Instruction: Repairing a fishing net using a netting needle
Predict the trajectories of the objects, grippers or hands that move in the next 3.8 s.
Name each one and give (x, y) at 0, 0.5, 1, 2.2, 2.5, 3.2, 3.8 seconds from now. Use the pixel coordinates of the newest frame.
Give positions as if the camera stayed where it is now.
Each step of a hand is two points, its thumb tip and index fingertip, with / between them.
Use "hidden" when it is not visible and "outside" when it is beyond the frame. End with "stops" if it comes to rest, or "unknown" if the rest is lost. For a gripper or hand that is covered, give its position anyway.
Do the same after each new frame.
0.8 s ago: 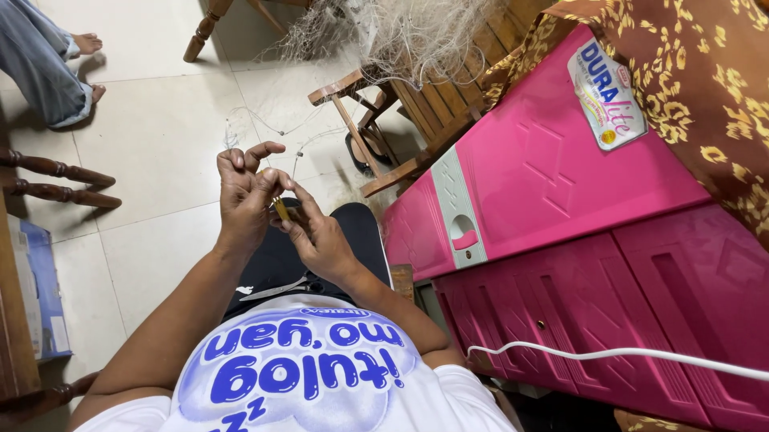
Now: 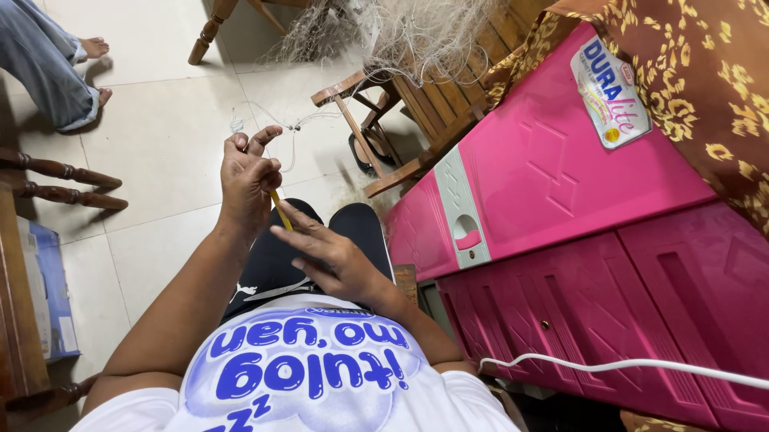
yellow netting needle: (281, 212) (285, 220) (279, 214) (295, 231) (299, 242) stops
black-handled metal scissors: (288, 287) (290, 292) (321, 261) (325, 226) (324, 230) (319, 227) (318, 223)
left hand: (274, 164)/(241, 144) (279, 172)/(243, 151) (272, 171)/(236, 150) (283, 191)/(245, 164) (283, 200)/(249, 171) stops
right hand: (291, 261)/(271, 231) (309, 292)/(314, 271) (335, 265)/(334, 250) (355, 269)/(320, 246) (346, 268)/(315, 243) (340, 265)/(313, 234) (339, 263)/(317, 235)

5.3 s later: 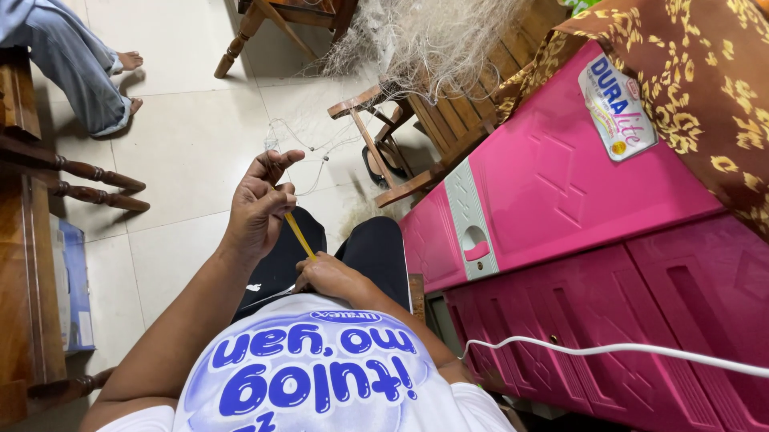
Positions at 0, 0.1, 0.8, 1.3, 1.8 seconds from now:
yellow netting needle: (298, 233) (298, 232) (312, 236) (365, 240) (376, 187)
thin fishing net strand with small weights: (294, 140) (296, 140) (303, 142) (314, 147) (324, 149)
left hand: (294, 199)/(279, 161) (293, 199)/(278, 159) (303, 202)/(287, 159) (299, 188)/(298, 162) (308, 174)/(314, 167)
right hand: (299, 286)/(296, 296) (296, 285)/(295, 294) (294, 250)/(300, 229) (368, 245)/(349, 247) (365, 175)/(360, 168)

